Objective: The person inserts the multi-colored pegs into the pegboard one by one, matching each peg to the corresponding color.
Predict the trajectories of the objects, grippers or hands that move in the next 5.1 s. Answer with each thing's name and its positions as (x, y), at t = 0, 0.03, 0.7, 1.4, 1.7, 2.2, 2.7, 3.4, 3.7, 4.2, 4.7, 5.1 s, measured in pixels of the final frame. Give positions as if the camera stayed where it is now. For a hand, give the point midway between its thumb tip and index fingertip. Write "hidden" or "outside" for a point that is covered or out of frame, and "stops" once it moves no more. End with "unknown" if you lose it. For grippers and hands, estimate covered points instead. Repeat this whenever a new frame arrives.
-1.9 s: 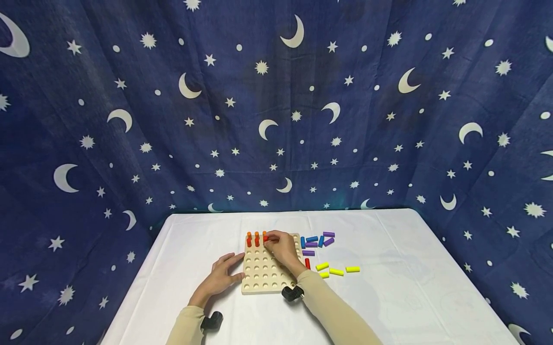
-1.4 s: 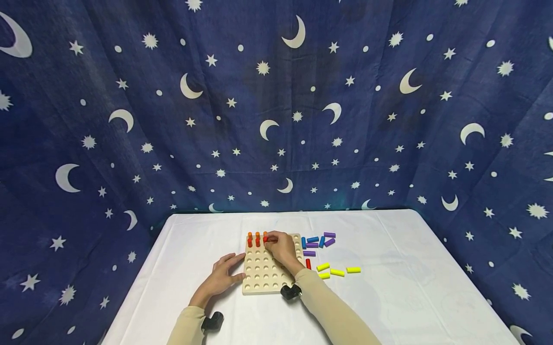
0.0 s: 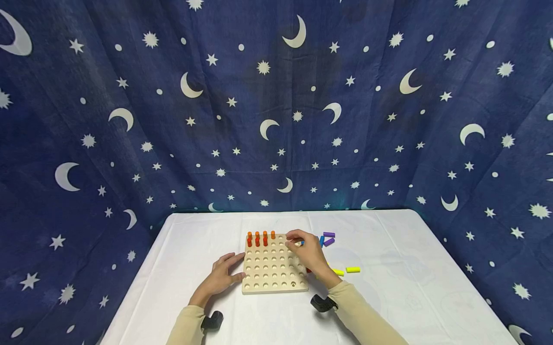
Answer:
red peg: (308, 270) (308, 270) (308, 270) (308, 270) (308, 265) (310, 265) (311, 254) (298, 244) (291, 240) (281, 237) (277, 235) (275, 237)
right hand: (288, 241) (289, 242) (308, 254) (312, 264) (311, 266) (313, 267) (313, 256) (299, 247) (291, 243) (281, 239) (277, 239) (276, 241)

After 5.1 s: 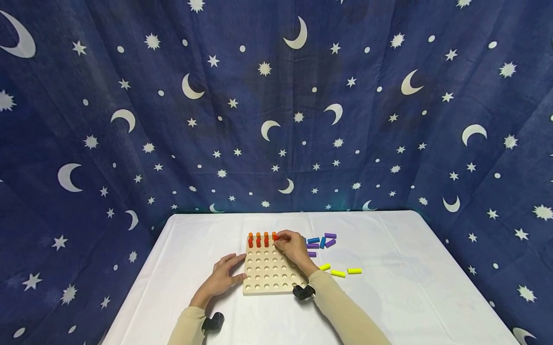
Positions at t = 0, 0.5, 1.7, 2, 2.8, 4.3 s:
right hand: (277, 242) (275, 241) (281, 237) (291, 237) (321, 248) (358, 274)

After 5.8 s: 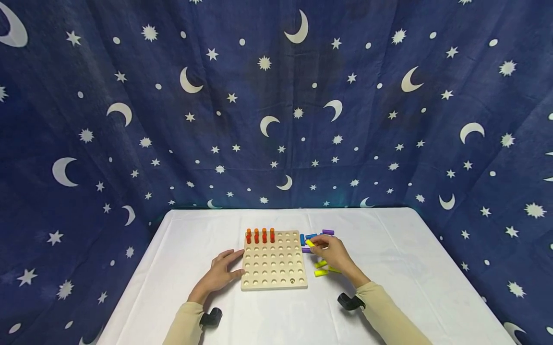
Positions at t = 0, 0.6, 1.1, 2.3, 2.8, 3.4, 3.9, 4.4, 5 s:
yellow peg: (311, 244) (287, 237) (272, 238) (252, 242) (249, 242) stops
right hand: (313, 247) (288, 241) (272, 242) (252, 245) (250, 245) (248, 246) (248, 247) (251, 248) (264, 245)

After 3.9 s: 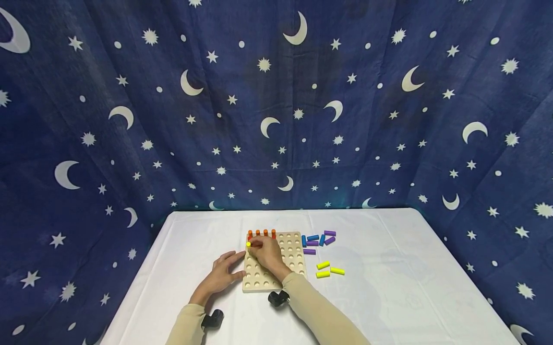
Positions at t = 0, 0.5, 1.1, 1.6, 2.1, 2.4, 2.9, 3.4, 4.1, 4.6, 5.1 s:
yellow peg: (338, 270) (338, 270) (338, 270) (338, 270) (338, 270) (338, 270) (338, 270) (338, 270) (338, 269) (330, 262) (314, 254)
right hand: (249, 248) (252, 249) (265, 246) (285, 248) (304, 252) (314, 258) (328, 263) (337, 271) (339, 273) (331, 265) (316, 257)

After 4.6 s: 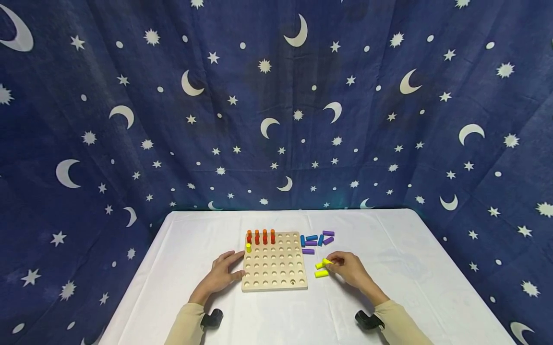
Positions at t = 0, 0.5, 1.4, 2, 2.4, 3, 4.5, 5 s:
yellow peg: (328, 262) (313, 253) (283, 241) (266, 242) (261, 243) (257, 243) (257, 247) (257, 248)
right hand: (330, 265) (315, 257) (284, 244) (268, 246) (261, 246) (258, 246) (259, 250) (264, 247)

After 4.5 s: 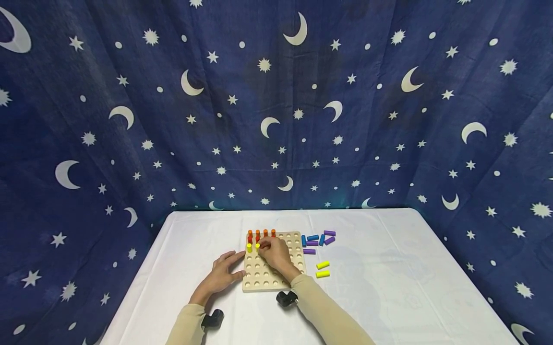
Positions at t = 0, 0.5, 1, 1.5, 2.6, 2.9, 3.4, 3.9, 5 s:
yellow peg: (323, 274) (323, 274) (323, 274) (323, 274) (323, 274) (323, 274) (323, 274) (323, 274) (330, 264)
right hand: (259, 250) (265, 247) (275, 247) (289, 250) (322, 261) (328, 265) (331, 273) (331, 275) (335, 260)

